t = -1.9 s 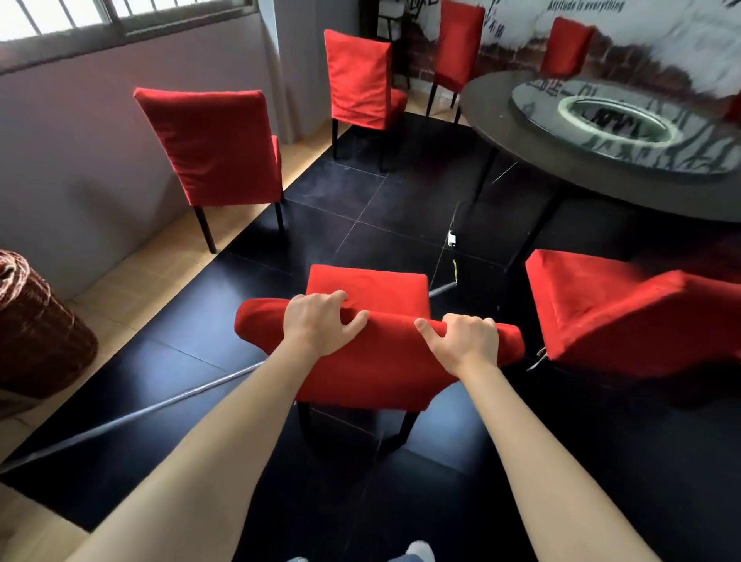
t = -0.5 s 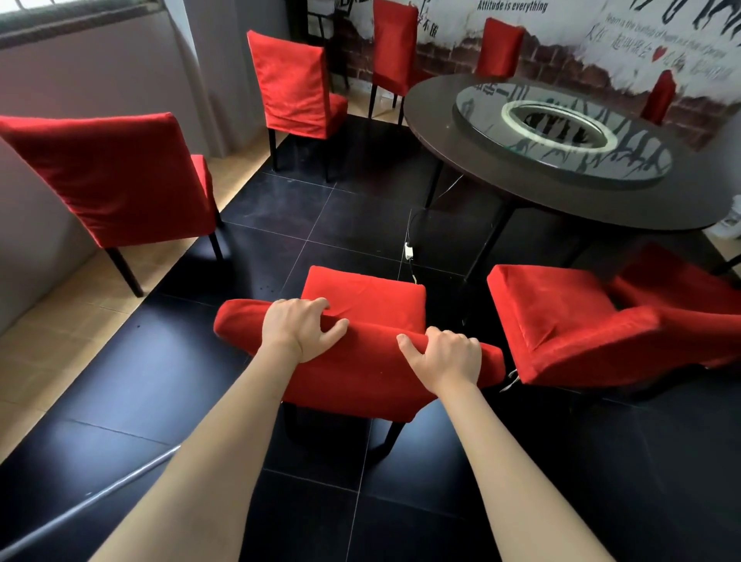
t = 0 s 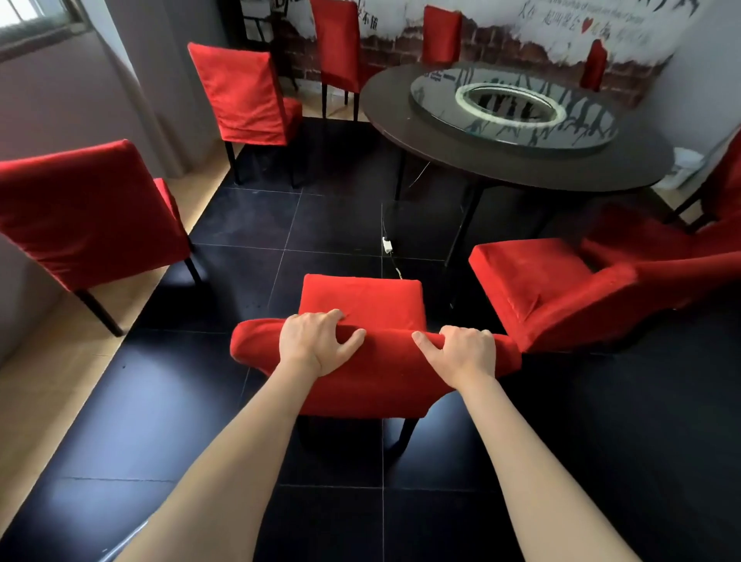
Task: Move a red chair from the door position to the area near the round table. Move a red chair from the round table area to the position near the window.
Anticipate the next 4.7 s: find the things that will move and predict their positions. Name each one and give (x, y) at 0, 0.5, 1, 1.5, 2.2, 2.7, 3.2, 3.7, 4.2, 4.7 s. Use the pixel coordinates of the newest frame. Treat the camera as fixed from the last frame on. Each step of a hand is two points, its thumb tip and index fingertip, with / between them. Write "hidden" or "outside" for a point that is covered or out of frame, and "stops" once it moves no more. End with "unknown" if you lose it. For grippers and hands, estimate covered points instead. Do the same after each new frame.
red covered chair: (370, 345) (377, 348) (381, 328) (396, 297) (401, 275) (396, 274) (287, 202) stops
red covered chair: (90, 218) (90, 218) (90, 218) (90, 218) (90, 218) (90, 218) (90, 218) (90, 218) (90, 218) (5, 143)
left hand: (361, 326)/(339, 312) (358, 325)/(341, 307) (363, 290)/(348, 280) (389, 245)/(373, 240) (400, 214)/(383, 213) (357, 202)/(339, 190) (234, 179)/(214, 165) (126, 163)/(104, 155) (39, 168)/(10, 164) outside
right hand: (415, 333)/(446, 347) (413, 337)/(444, 356) (416, 304)/(445, 322) (435, 256)/(458, 271) (443, 222)/(463, 240) (427, 214)/(447, 215) (296, 178)/(316, 159) (188, 161)/(206, 141) (104, 155)/(115, 132) (48, 159)/(62, 137)

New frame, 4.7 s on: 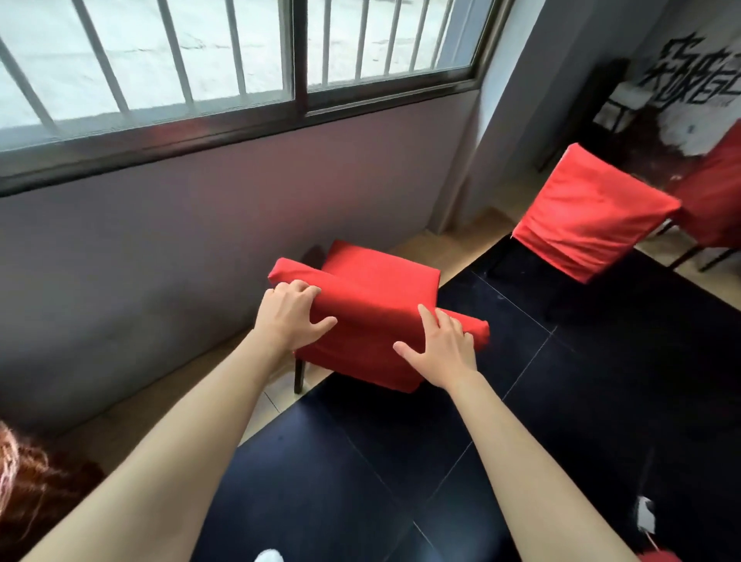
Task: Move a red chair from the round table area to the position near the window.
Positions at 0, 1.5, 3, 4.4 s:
red covered chair: (370, 315) (373, 327) (411, 307) (427, 326)
left hand: (335, 316)/(318, 286) (342, 317)/(341, 300) (397, 287)/(392, 274) (399, 286)/(406, 280)
right hand: (396, 340)/(425, 302) (365, 343)/(405, 346) (419, 305)/(452, 317) (415, 314)/(445, 344)

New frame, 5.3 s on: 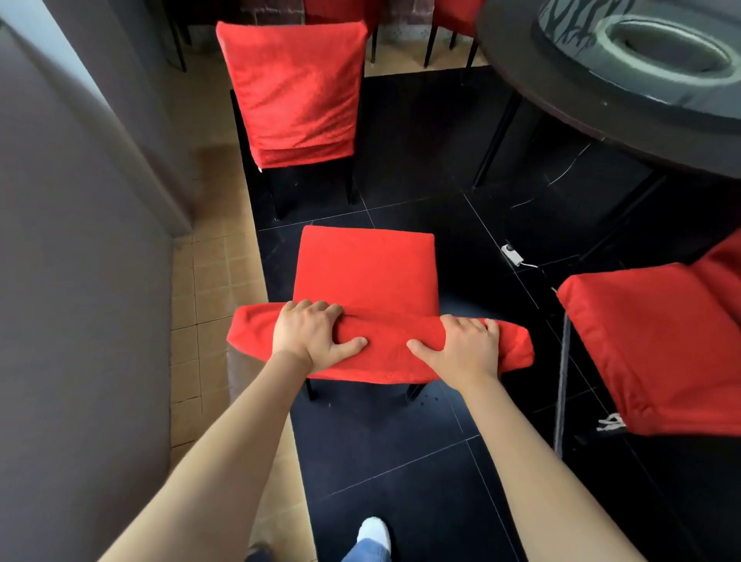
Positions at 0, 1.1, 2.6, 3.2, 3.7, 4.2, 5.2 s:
red covered chair: (370, 315) (362, 354) (404, 284) (460, 227) (479, 201) (481, 198) (476, 260)
left hand: (365, 337)/(339, 312) (333, 379)/(333, 337) (388, 297)/(383, 272) (441, 237)/(430, 222) (459, 203)/(443, 195) (461, 201)/(447, 193) (340, 107)/(320, 84)
right hand: (409, 340)/(444, 332) (381, 401)/(427, 418) (435, 318)/(465, 342) (483, 253)/(508, 277) (496, 222)/(519, 247) (499, 220)/(522, 241) (380, 96)/(400, 83)

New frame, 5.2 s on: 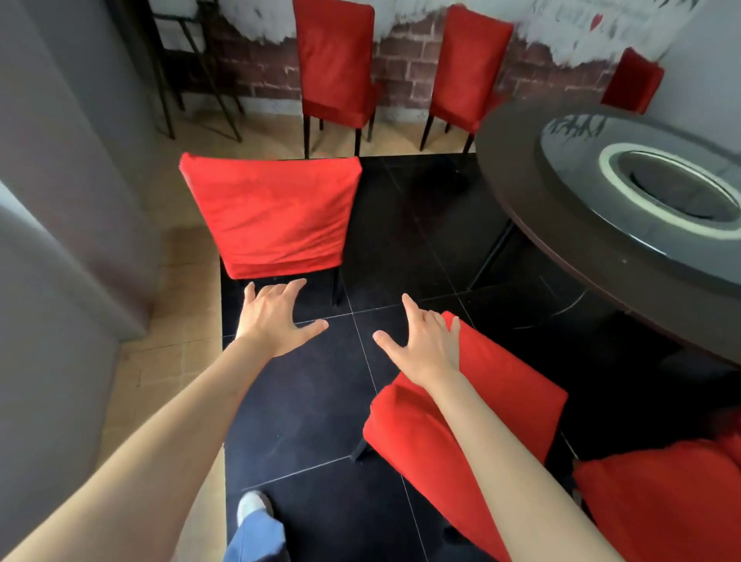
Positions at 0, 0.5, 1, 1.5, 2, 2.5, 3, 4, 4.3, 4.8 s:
red covered chair: (278, 216) (278, 216) (278, 216) (282, 205) (283, 210) (288, 216) (293, 222) (291, 241) stops
left hand: (324, 322)/(301, 280) (255, 239)/(233, 212) (270, 182)/(251, 160) (275, 170)/(257, 161) (274, 167)/(259, 168) (267, 175)/(260, 175) (258, 182)/(257, 183) (229, 192)/(238, 195) (219, 194)/(232, 199) (230, 197)/(240, 197)
right hand: (378, 330)/(405, 293) (294, 221)/(321, 196) (296, 168)/(314, 149) (299, 164)/(312, 153) (300, 171)/(316, 174) (298, 182)/(317, 190) (292, 192)/(313, 204) (259, 212)/(283, 232) (245, 217)/(269, 242) (253, 213)/(276, 241)

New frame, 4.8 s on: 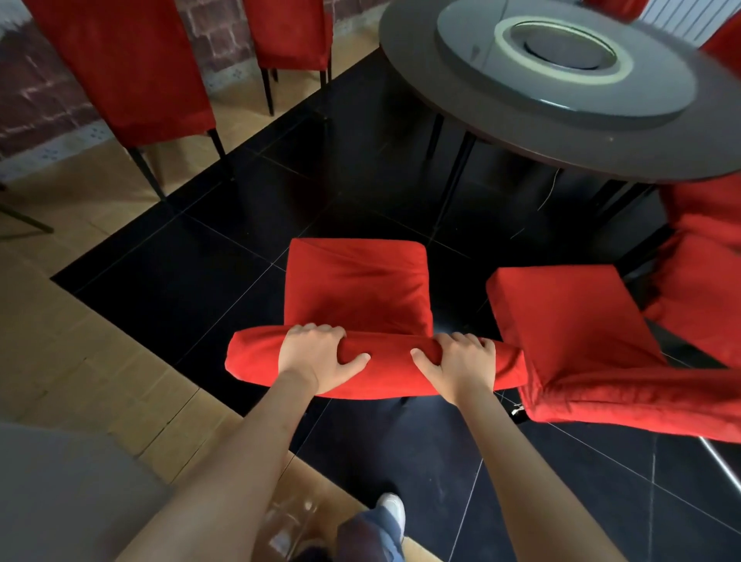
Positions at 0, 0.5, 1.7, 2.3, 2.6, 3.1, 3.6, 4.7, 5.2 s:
red covered chair: (365, 327) (374, 281) (368, 218) (360, 218) (339, 215) (306, 210) (271, 202) (234, 212) (249, 202)
left hand: (365, 352)/(340, 336) (372, 303)/(349, 292) (368, 233)/(348, 231) (357, 237)/(340, 233) (329, 232)/(318, 231) (287, 221)/(284, 219) (256, 216)/(257, 211) (227, 228)/(238, 216) (239, 217)/(249, 211)
right hand: (414, 347)/(439, 351) (418, 299)/(439, 310) (404, 231)/(429, 246) (397, 238)/(421, 258) (369, 240)/(397, 263) (328, 236)/(358, 262) (290, 230)/(320, 260) (231, 243)/(270, 283) (249, 237)/(282, 277)

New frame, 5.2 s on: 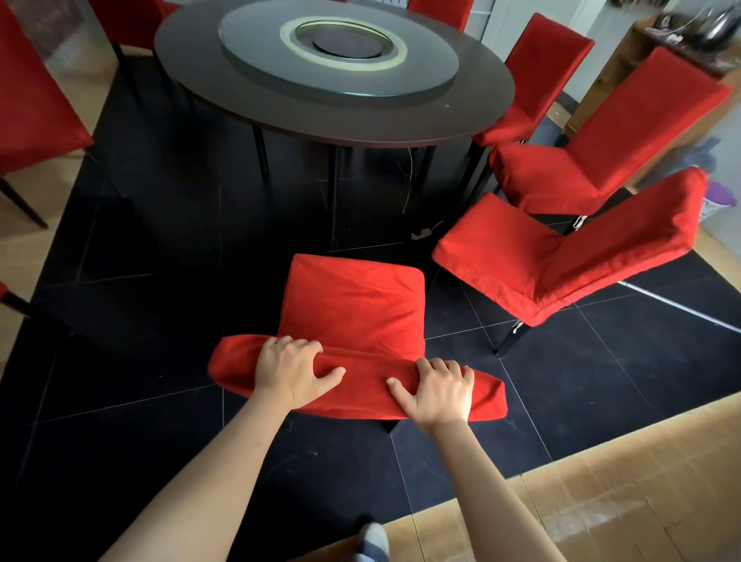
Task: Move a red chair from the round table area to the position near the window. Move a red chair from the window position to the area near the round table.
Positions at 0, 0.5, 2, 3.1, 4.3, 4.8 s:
red covered chair: (355, 343) (371, 296) (356, 273) hidden hidden hidden
red covered chair: (3, 290) (3, 290) (3, 290) (3, 290) outside outside
left hand: (341, 365)/(316, 352) (358, 317)/(333, 311) (195, 261)/(165, 250) outside outside outside
right hand: (388, 375)/(421, 382) (404, 323)/(428, 329) (276, 254)/(294, 224) outside outside outside

